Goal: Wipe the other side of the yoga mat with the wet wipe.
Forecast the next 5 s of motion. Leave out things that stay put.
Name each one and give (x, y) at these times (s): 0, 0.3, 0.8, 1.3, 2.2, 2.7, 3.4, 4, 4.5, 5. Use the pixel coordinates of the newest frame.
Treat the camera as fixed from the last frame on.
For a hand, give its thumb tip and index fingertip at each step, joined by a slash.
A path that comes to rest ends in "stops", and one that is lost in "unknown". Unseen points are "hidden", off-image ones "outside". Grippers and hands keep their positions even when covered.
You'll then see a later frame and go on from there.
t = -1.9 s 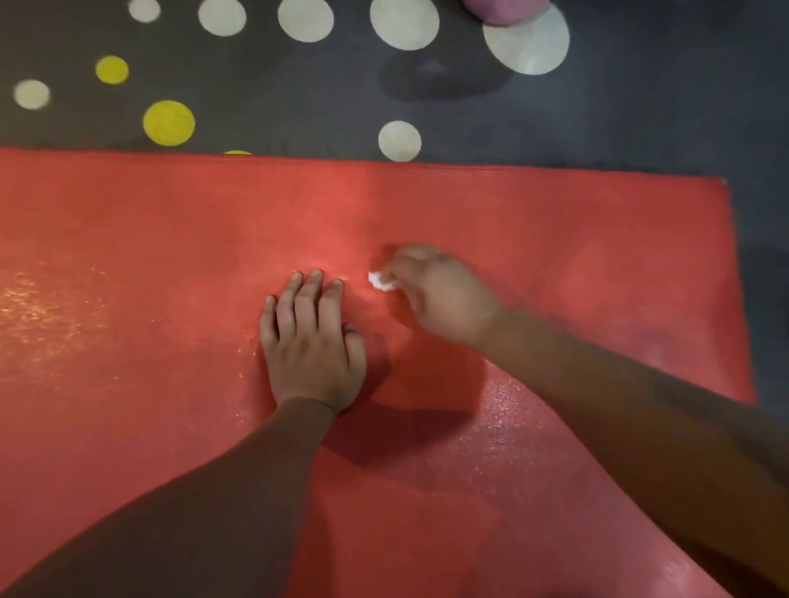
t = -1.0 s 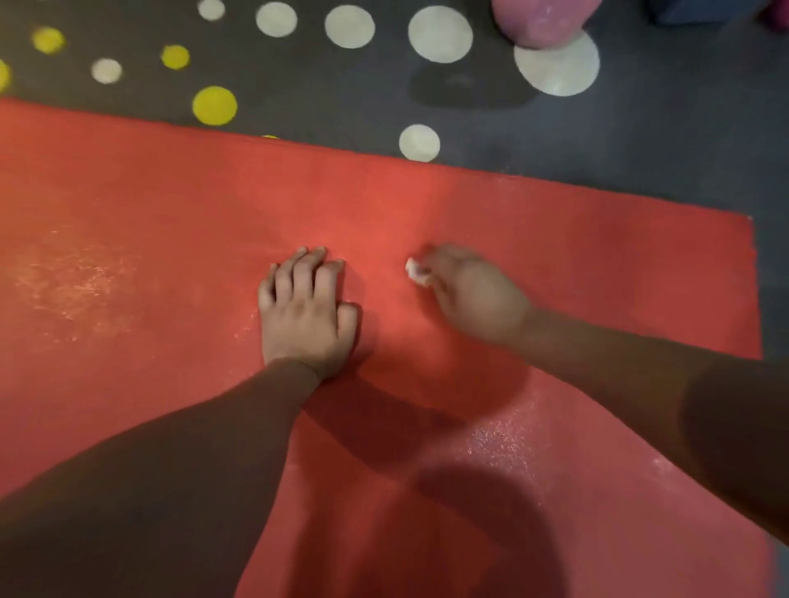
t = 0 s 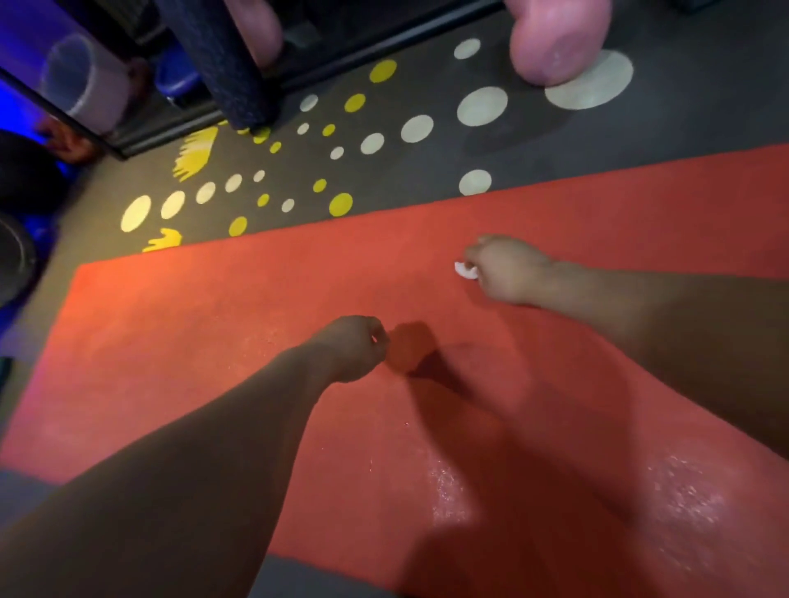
crumpled white wet wipe: (466, 271) (468, 413) (446, 398) (452, 333) (440, 296) (422, 295) (426, 329) (400, 421) (377, 379) (370, 404)
left hand: (381, 342)/(381, 343) (370, 363)/(363, 369) (379, 418)/(386, 374) (376, 396)/(387, 367) (370, 439)/(383, 366) (377, 467)/(354, 384) (370, 487)/(350, 400) (364, 505)/(340, 427) (357, 508)/(338, 429) (350, 509)/(339, 434)
right hand: (470, 274)/(476, 275) (495, 420)/(484, 425) (464, 411)/(445, 402) (438, 330)/(460, 317) (449, 296)/(454, 289) (430, 296)/(440, 294) (433, 335)/(438, 327) (389, 426)/(406, 412) (381, 386)/(388, 375) (372, 414)/(376, 397)

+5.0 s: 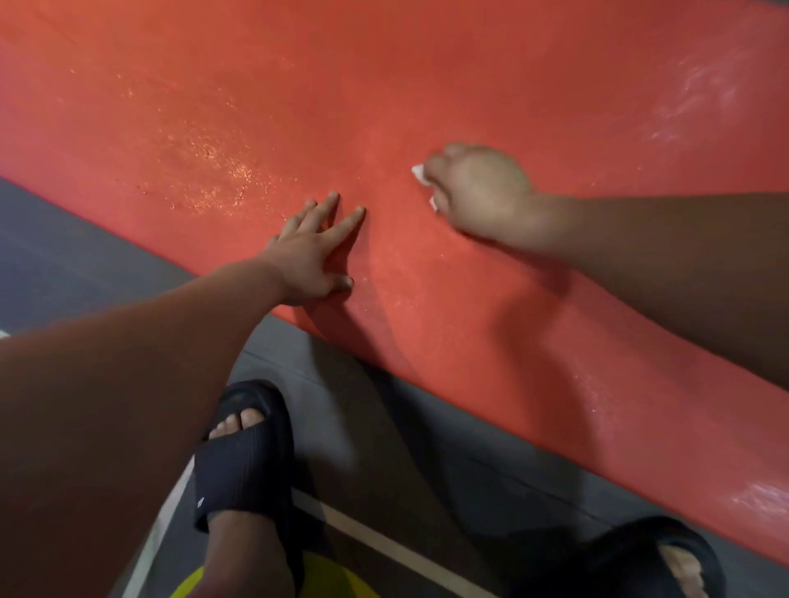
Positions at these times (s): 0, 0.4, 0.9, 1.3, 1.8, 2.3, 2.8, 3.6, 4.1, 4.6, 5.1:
crumpled white wet wipe: (422, 178) (360, 321) (340, 289) (383, 377) (422, 386) (441, 325) (464, 163) (538, 13) (510, 23) (450, 40) (565, 10)
left hand: (348, 285)/(362, 204) (320, 275)/(330, 202) (319, 277)/(306, 200) (316, 273)/(313, 204) (357, 242)/(356, 214) (386, 199)/(376, 175) (429, 138)/(422, 102) (427, 133)/(421, 99) (426, 133)/(422, 99) (425, 137)/(412, 107) (424, 134)/(411, 107)
right hand: (424, 187)/(429, 174) (372, 330)/(366, 320) (363, 300)/(342, 286) (400, 382)/(382, 380) (438, 384)/(432, 383) (463, 328)/(448, 325) (482, 182)/(462, 164) (559, 24)/(547, 9) (526, 31)/(504, 11) (465, 55)/(439, 48) (582, 17)/(576, 6)

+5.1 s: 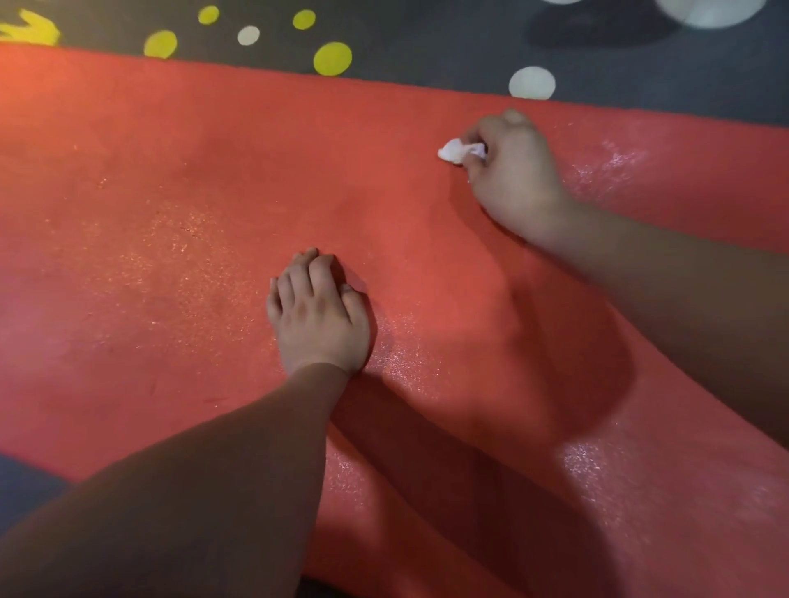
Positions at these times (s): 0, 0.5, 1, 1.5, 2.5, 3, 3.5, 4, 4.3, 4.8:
crumpled white wet wipe: (460, 152) (448, 231) (454, 254) (425, 167) (430, 86) (490, 98) (494, 181) (614, 155) (365, 387) (376, 268)
left hand: (342, 293)/(324, 264) (341, 292)/(325, 266) (373, 251)/(355, 231) (374, 251)/(353, 227) (377, 249)/(355, 226) (374, 247)/(352, 225) (379, 245)/(350, 222) (365, 301)/(353, 262) (307, 365)/(279, 312) (317, 427)/(281, 319)
right hand: (479, 157)/(471, 146) (453, 244)/(436, 217) (459, 255)/(453, 251) (455, 171)/(434, 174) (454, 95)/(433, 85) (511, 104)/(495, 108) (519, 202)/(496, 194) (637, 162)/(630, 149) (394, 396)/(381, 395) (407, 285)/(386, 280)

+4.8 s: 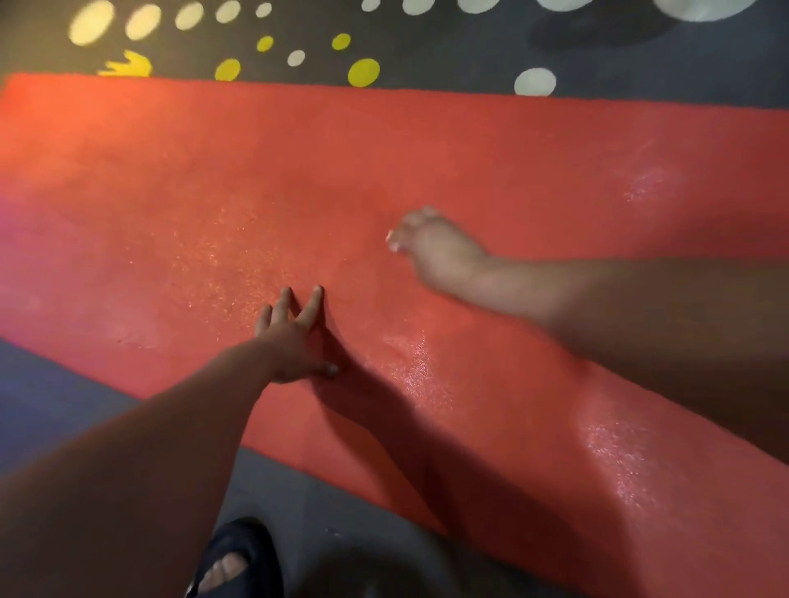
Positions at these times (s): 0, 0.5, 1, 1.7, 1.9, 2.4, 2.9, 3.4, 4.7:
crumpled white wet wipe: (392, 240) (354, 258) (324, 282) (303, 446) (338, 269) (351, 311) (260, 341) (260, 353) (359, 189)
left hand: (342, 368)/(316, 283) (334, 372)/(293, 281) (332, 371)/(286, 281) (276, 377)/(239, 308) (277, 377)/(240, 310) (278, 378)/(240, 310) (234, 396)/(205, 352) (229, 405)/(187, 341) (265, 262)/(262, 237)
right hand: (417, 254)/(400, 251) (378, 270)/(362, 272) (341, 286)/(335, 289) (322, 450)/(327, 443) (342, 290)/(344, 272) (356, 323)/(356, 312) (283, 347)/(273, 342) (266, 356)/(274, 348) (377, 199)/(363, 191)

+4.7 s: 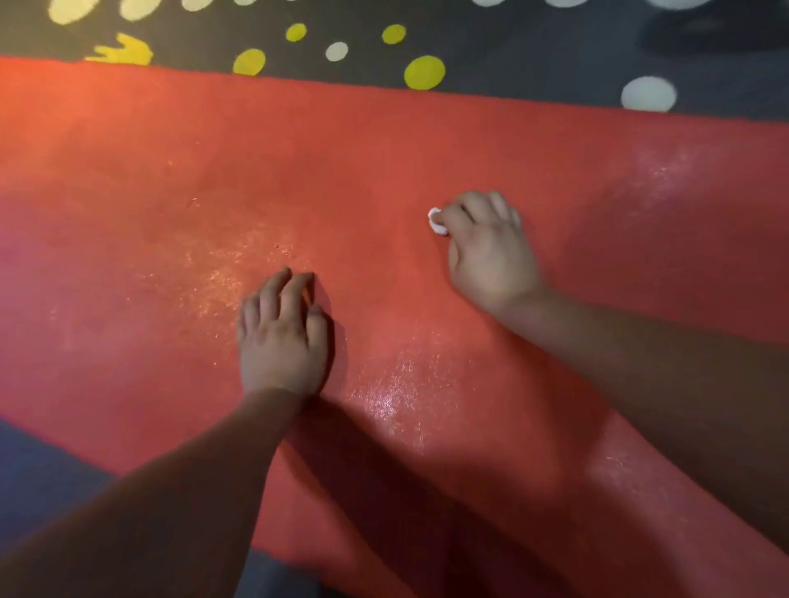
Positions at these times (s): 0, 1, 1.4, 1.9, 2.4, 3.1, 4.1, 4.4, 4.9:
crumpled white wet wipe: (436, 222) (440, 220) (440, 219) (441, 205) (365, 313) (545, 239) (454, 158) (619, 125) (381, 124)
left hand: (313, 313)/(306, 277) (311, 281)/(292, 237) (313, 279)/(293, 239) (315, 285)/(297, 240) (308, 273)/(301, 237) (307, 283)/(289, 235) (311, 282)/(290, 241) (314, 286)/(296, 245) (255, 283)/(268, 240)
right hand: (460, 236)/(440, 224) (453, 238)/(443, 207) (456, 236)/(443, 202) (465, 215)/(450, 203) (379, 332)/(368, 319) (554, 249)/(551, 235) (463, 178)/(457, 165) (627, 125)/(635, 133) (394, 138)/(386, 133)

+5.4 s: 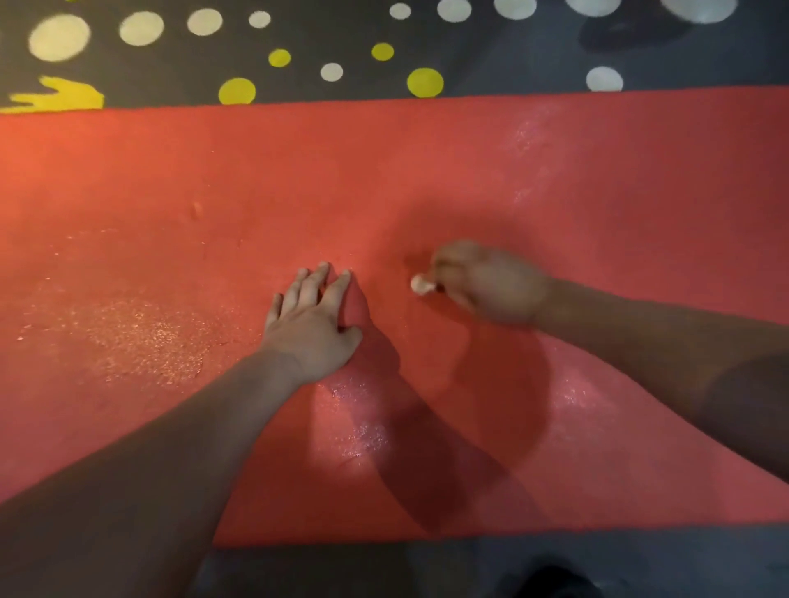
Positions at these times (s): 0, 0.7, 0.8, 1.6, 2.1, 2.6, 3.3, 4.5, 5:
crumpled white wet wipe: (423, 285) (416, 283) (459, 217) (389, 310) (366, 311) (399, 230) (382, 404) (331, 438) (303, 406)
left hand: (355, 326)/(345, 266) (358, 351)/(350, 285) (358, 352)/(350, 287) (336, 379)/(338, 312) (331, 394)/(328, 327) (326, 401)/(326, 332) (320, 416)/(318, 357) (257, 416)/(253, 370) (248, 431)/(242, 377)
right hand: (444, 284)/(425, 282) (436, 286)/(420, 279) (477, 223)/(466, 213) (403, 316)/(390, 304) (383, 332)/(366, 306) (411, 243)/(396, 222) (394, 420)/(385, 407) (348, 435)/(338, 427) (312, 420)/(303, 412)

